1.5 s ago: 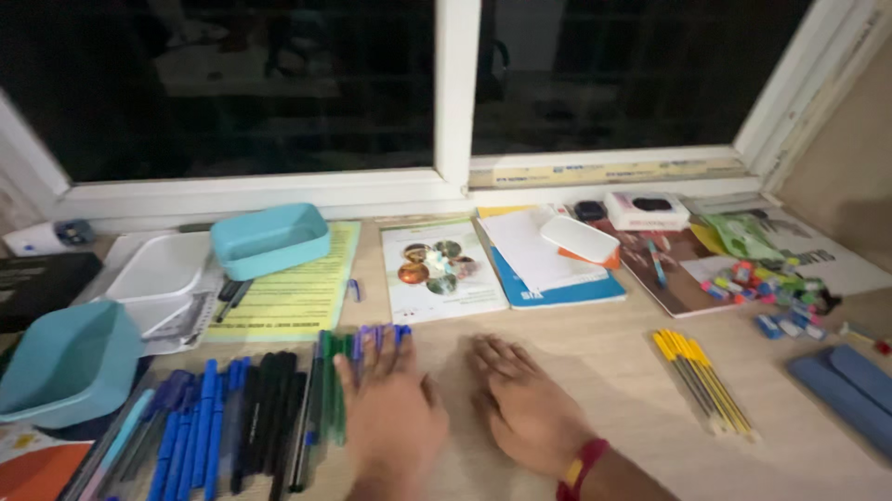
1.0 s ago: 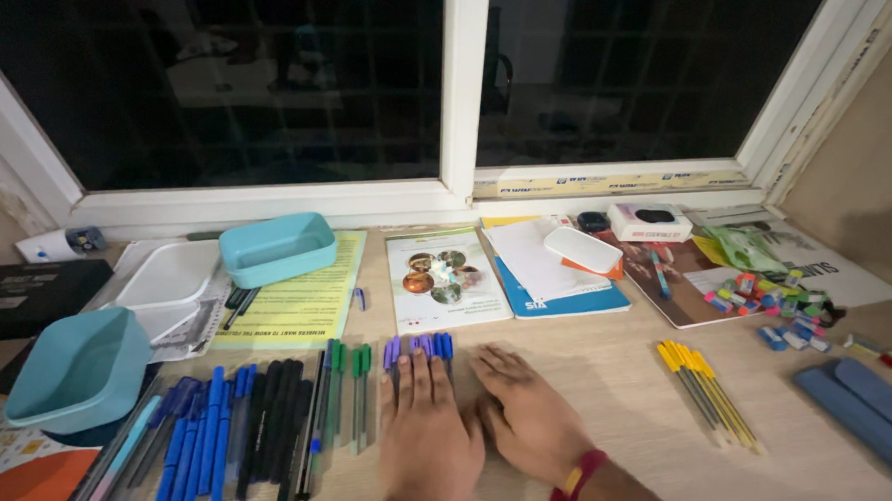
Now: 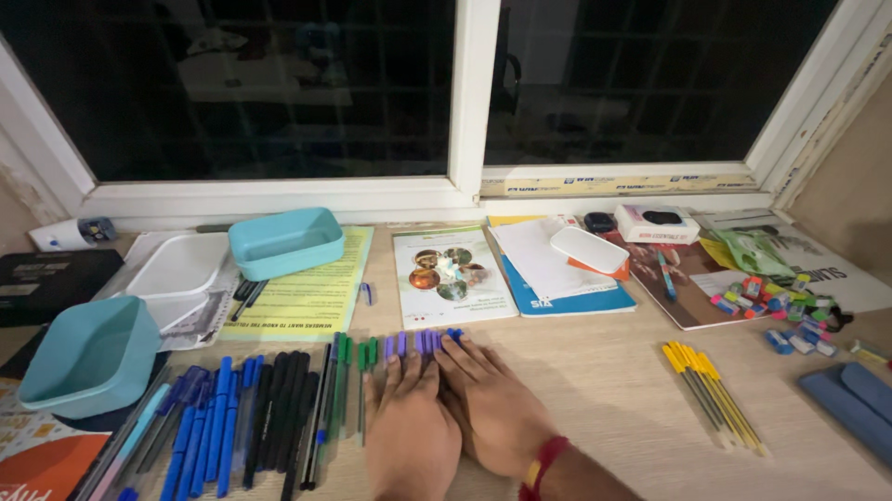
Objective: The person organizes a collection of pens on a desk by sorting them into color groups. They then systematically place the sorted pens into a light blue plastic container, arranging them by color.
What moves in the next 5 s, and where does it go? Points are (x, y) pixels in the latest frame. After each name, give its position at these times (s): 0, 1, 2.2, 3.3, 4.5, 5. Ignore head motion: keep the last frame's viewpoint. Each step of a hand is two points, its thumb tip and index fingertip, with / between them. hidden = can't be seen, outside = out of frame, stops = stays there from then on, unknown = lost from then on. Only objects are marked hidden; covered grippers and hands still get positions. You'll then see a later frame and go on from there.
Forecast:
bunch of blue-capped pens: (454, 340) (481, 339) (620, 351) (654, 391) stops
bunch of purple-capped pens: (413, 351) (429, 354) (503, 363) (498, 366) (581, 360) (583, 365)
left hand: (434, 396)/(430, 356) (464, 397)/(456, 362) (515, 415)/(506, 358) (508, 411)/(503, 371) (486, 398)/(475, 371) (488, 404)/(476, 372)
right hand: (447, 403)/(441, 355) (483, 396)/(471, 348) (625, 397)/(613, 361) (531, 385)/(515, 346) (584, 399)/(582, 351) (582, 400)/(586, 339)

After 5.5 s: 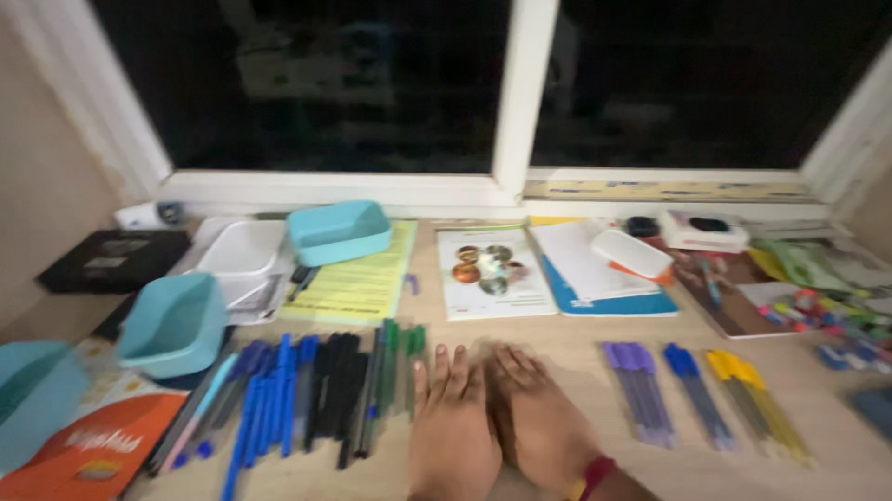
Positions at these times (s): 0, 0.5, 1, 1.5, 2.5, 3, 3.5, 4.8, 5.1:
bunch of green-capped pens: (400, 365) (413, 345) (428, 347) (430, 344) (480, 364) (473, 378) (475, 379) (484, 371) (484, 371)
left hand: (482, 411)/(472, 363) (455, 412)/(442, 370) (467, 413)/(454, 366) (434, 400)/(425, 364) (474, 371)/(465, 339) (451, 344)/(459, 326) (453, 345)/(463, 325) (479, 382)/(461, 353) (481, 385)/(460, 352)
right hand: (501, 415)/(493, 362) (479, 399)/(460, 351) (482, 385)/(469, 344) (447, 392)/(425, 352) (489, 401)/(498, 345) (447, 439)/(478, 343) (453, 416)/(470, 335) (510, 394)/(503, 371) (507, 395)/(499, 372)

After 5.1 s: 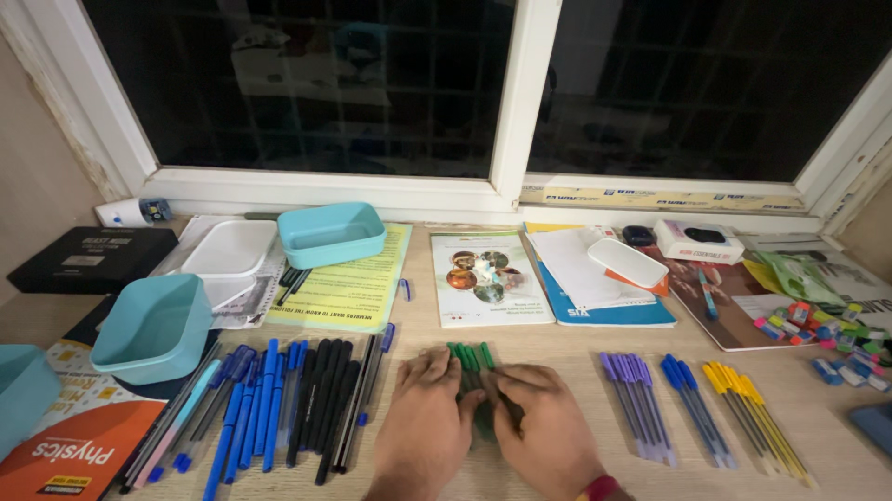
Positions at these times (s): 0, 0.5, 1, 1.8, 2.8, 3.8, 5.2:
bunch of green-capped pens: (477, 379) (476, 379) (478, 383) (480, 384) (482, 383) (550, 363) (558, 390)
left hand: (473, 393)/(452, 358) (476, 393)/(474, 362) (473, 387)/(471, 357) (465, 375)/(452, 337) (476, 389)/(469, 352) (516, 389)/(501, 365) (423, 322)/(423, 307)
right hand: (500, 404)/(492, 380) (498, 401)/(490, 382) (494, 404)/(491, 379) (494, 392)/(497, 366) (505, 388)/(498, 369) (547, 412)/(546, 359) (466, 396)/(462, 340)

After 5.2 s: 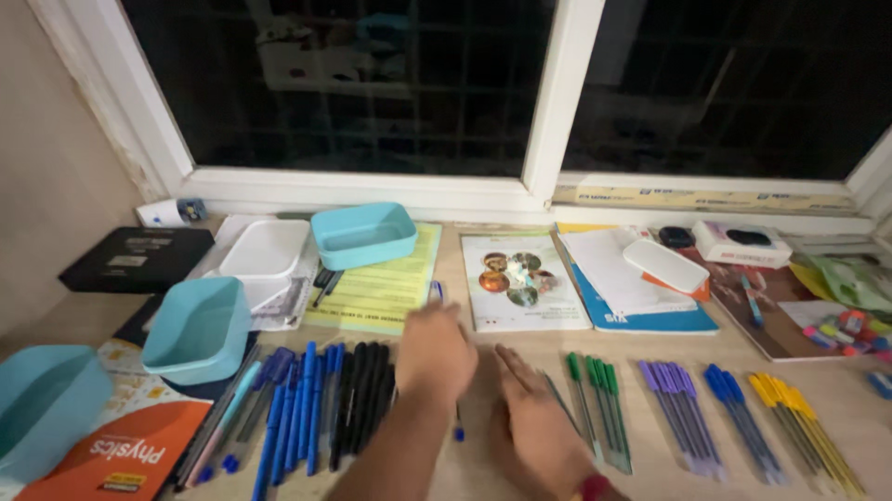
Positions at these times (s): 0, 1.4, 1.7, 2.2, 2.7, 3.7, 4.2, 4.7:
clear pen with blue cap and end: (459, 413) (441, 391) (453, 360) (469, 363) (477, 392) (490, 368) (493, 364) (508, 375)
small blue pen cap: (438, 289) (438, 289) (438, 289) (502, 360) (520, 338) (528, 340) stops
pair of thin gray-black pens: (397, 406) (397, 406) (397, 406) (397, 406) (415, 379) (422, 370) (447, 375) (460, 366)
bunch of black pens: (360, 398) (360, 398) (360, 403) (364, 375) (378, 365) (382, 367) (382, 381) (380, 404)
left hand: (456, 328)/(456, 312) (388, 394)/(389, 387) (347, 404)/(344, 375) (372, 396)/(372, 367) (422, 432)/(416, 383) (429, 423)/(419, 390) (460, 450)/(435, 394) (489, 439)/(466, 389)
right hand: (502, 405)/(498, 348) (476, 395)/(455, 358) (439, 413)/(434, 381) (459, 411)/(458, 370) (464, 378)/(485, 333) (482, 425)/(478, 383) (494, 415)/(483, 388) (520, 441)/(506, 404)

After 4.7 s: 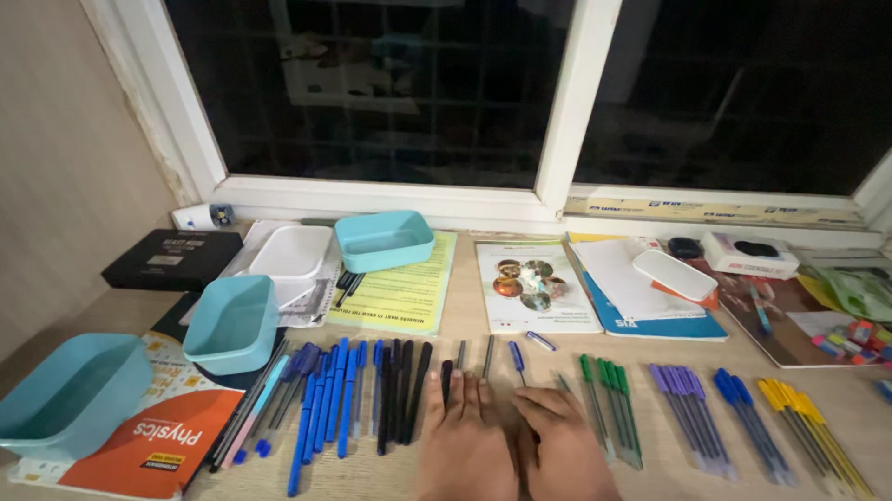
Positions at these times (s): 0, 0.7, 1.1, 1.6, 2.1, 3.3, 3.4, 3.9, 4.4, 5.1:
bunch of green-capped pens: (613, 406) (613, 406) (599, 378) (598, 376) (609, 397) stops
clear pen with blue cap and end: (520, 370) (539, 382) (546, 413) (543, 376) (546, 378) (561, 394) stops
pair of thin gray-black pens: (475, 360) (508, 363) (514, 361) (524, 364) (526, 357) (506, 361) stops
bunch of black pens: (401, 391) (401, 391) (401, 391) (401, 391) (401, 391) (407, 367) (412, 369) (415, 370) (399, 374) (412, 377)
left hand: (501, 430)/(479, 384) (519, 422)/(521, 397) (536, 435)/(535, 387) (562, 446)/(554, 423) (541, 423)/(535, 378) (417, 427)/(423, 401) (422, 421)/(429, 400) (426, 419)/(423, 383) (388, 414)/(385, 389) (390, 413)/(381, 371)
right hand: (531, 434)/(517, 398) (550, 443)/(537, 406) (589, 423)/(591, 367) (598, 428)/(578, 374) (573, 433)/(556, 402) (454, 419)/(440, 399) (452, 406)/(443, 390) (445, 376)/(436, 359) (429, 378)/(426, 357) (418, 377)/(427, 369)

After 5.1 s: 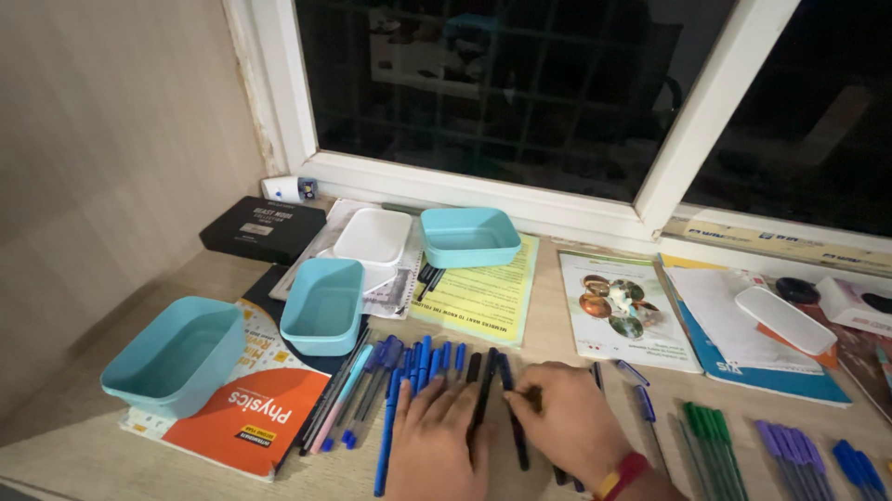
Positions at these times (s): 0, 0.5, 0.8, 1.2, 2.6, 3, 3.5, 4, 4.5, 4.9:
bunch of black pens: (495, 390) (490, 405) (493, 408) (517, 382) (530, 403) (499, 406) stops
left hand: (479, 431)/(472, 383) (473, 428)/(468, 375) (470, 424)/(474, 381) (530, 472)/(525, 414) (506, 432)/(504, 383) (353, 392)/(356, 375) (312, 404)/(312, 381) (398, 332)/(391, 307) (408, 302)/(395, 282) (415, 312)/(409, 289)
right hand: (513, 397)/(522, 390) (503, 403)/(492, 371) (547, 394)/(544, 370) (554, 417)/(555, 390) (533, 420)/(531, 380) (439, 401)/(440, 373) (322, 371)/(309, 318) (420, 298)/(426, 274) (455, 298)/(456, 254) (459, 266)/(457, 241)

